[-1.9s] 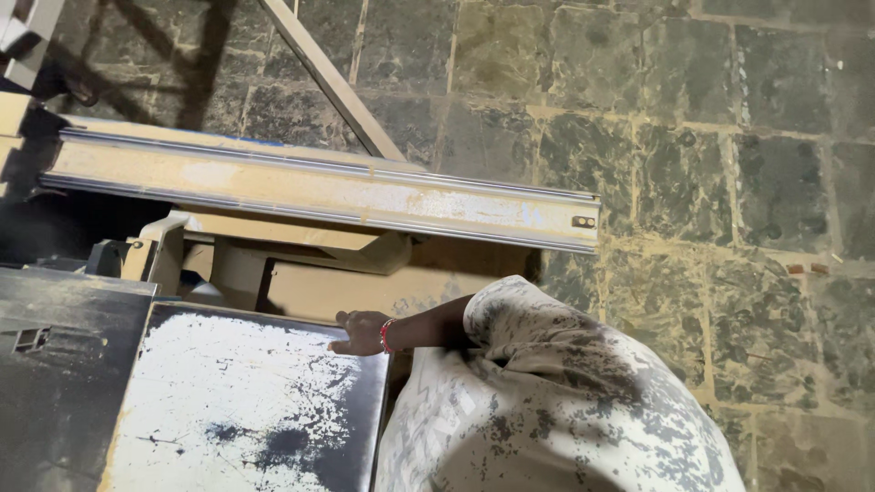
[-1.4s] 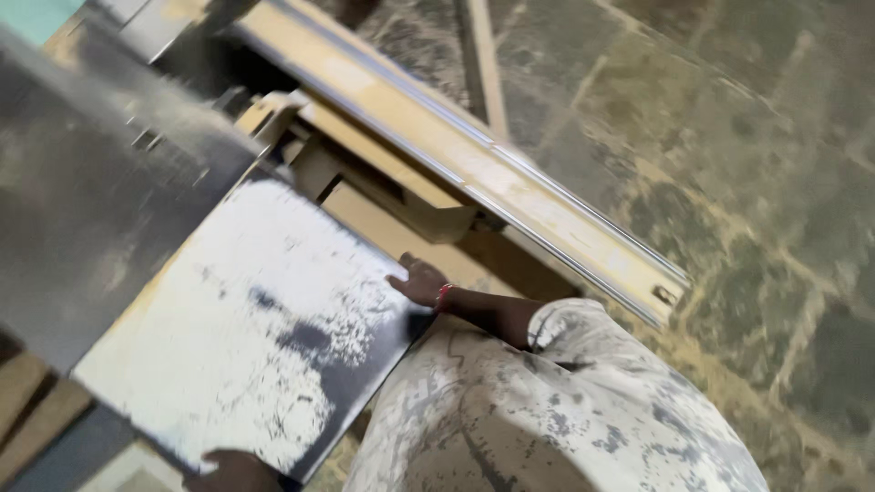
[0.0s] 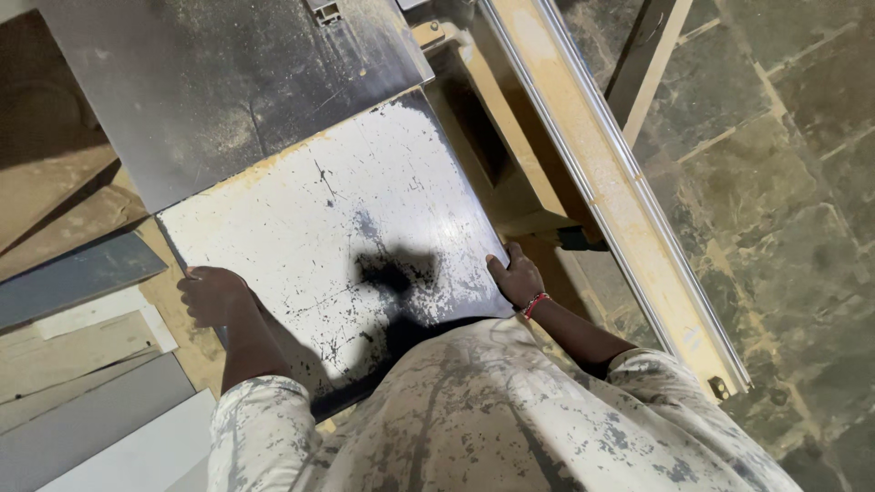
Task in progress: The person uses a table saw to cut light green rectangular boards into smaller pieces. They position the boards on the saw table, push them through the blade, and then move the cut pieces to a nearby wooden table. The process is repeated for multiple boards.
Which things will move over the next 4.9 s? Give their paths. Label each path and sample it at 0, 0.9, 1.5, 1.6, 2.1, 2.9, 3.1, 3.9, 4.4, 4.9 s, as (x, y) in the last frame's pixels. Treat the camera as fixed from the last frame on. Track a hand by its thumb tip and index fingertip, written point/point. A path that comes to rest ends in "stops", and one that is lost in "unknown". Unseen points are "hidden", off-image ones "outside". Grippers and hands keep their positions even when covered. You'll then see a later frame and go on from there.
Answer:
long narrow light green board strip: hidden hidden hidden hidden hidden (395, 64) (399, 68) (411, 85) (448, 161) (464, 204)
left hand: (192, 269)/(190, 285) (191, 266)/(190, 284) (196, 269)/(188, 284) (198, 267)/(184, 280) (201, 264)/(187, 280) (206, 266)/(184, 283) (206, 265)/(181, 281) (211, 268)/(178, 278) (250, 290)/(200, 296) (276, 321)/(222, 325)
right hand: (489, 259)/(506, 250) (490, 255)/(509, 246) (490, 257)/(509, 250) (490, 256)/(508, 249) (442, 161)/(442, 165) (438, 80)/(432, 81) (444, 84)/(437, 90) (479, 144)/(472, 150) (501, 188)/(491, 187) (526, 230)/(513, 235)

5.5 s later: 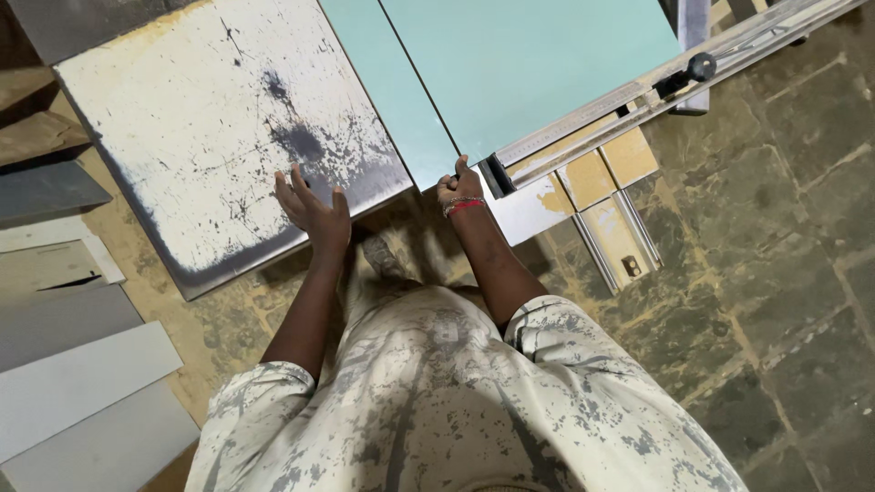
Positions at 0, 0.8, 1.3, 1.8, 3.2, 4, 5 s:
long narrow light green board strip: (383, 75) (431, 171) (465, 223) (407, 204) (234, 81) (214, 50) outside
left hand: (337, 191)/(293, 165) (427, 226)/(403, 202) (448, 198)/(436, 209) (369, 185)/(392, 182) (292, 155)/(251, 121) (310, 190)/(286, 147) (303, 204)/(283, 173)
right hand: (468, 158)/(455, 163) (543, 302)/(532, 301) (585, 408)/(580, 395) (575, 362)/(567, 347) (380, 226)/(386, 198) (344, 230)/(325, 186) (321, 186)/(308, 154)

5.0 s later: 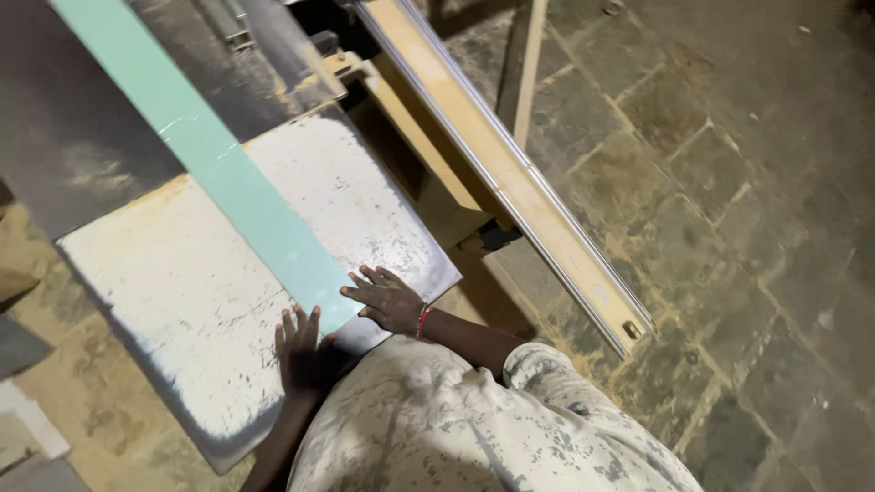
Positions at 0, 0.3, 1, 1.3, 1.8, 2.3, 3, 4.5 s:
long narrow light green board strip: (189, 126) (192, 124) (191, 138) (241, 156) (360, 285) (489, 249) (798, 288) (775, 240)
left hand: (338, 336)/(315, 309) (341, 336)/(311, 305) (329, 341)/(317, 309) (318, 319)/(288, 292) (363, 307)/(319, 285) (519, 292)/(470, 259) (862, 265)/(860, 223) (498, 366)/(487, 335)
right hand: (359, 316)/(343, 288) (361, 314)/(347, 286) (328, 328)/(344, 271) (402, 320)/(413, 270) (443, 337)/(458, 334) (559, 358)/(567, 365) outside outside/(823, 246)

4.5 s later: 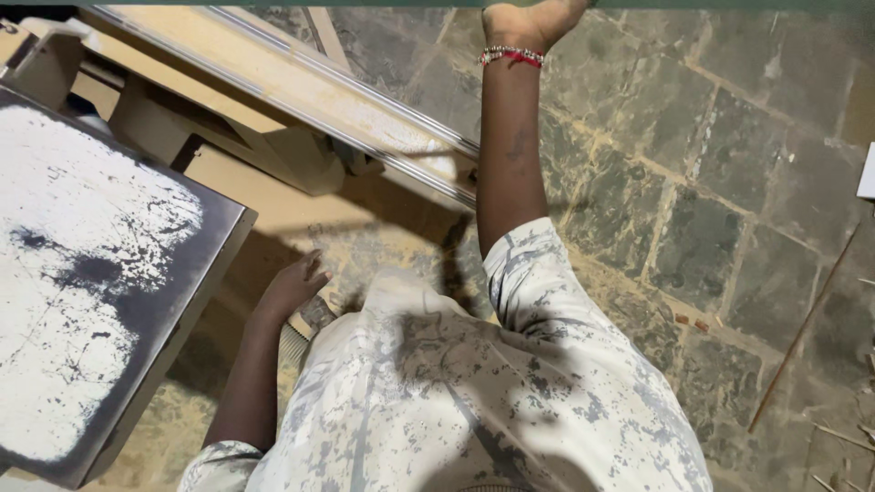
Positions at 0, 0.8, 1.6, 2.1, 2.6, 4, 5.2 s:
long narrow light green board strip: (506, 4) (411, 106) (523, 117) (564, 79) outside outside outside
left hand: (328, 279)/(316, 255) (265, 164)/(265, 114) (467, 57)/(478, 52) (587, 17)/(570, 11) outside outside outside
right hand: outside (612, 98)/(581, 50) (641, 178)/(611, 145) (674, 123)/(644, 120) (693, 7)/(659, 28) outside outside

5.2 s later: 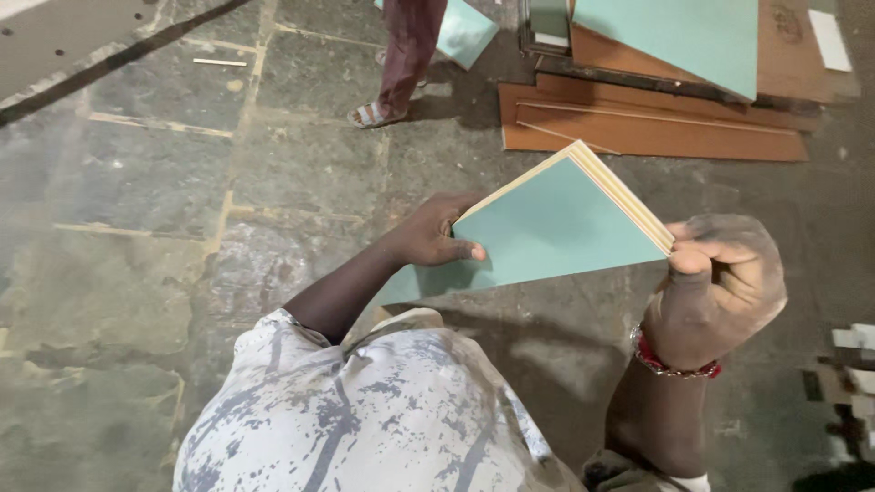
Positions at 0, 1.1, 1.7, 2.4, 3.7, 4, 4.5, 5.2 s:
long narrow light green board strip: (526, 235) (858, 278) (871, 243) outside outside hidden hidden hidden
left hand: (485, 258)/(501, 206) outside outside/(860, 363) outside/(870, 435) outside outside outside outside
right hand: (686, 251)/(691, 246) outside outside outside/(874, 448) outside outside outside (584, 485)/(584, 479)

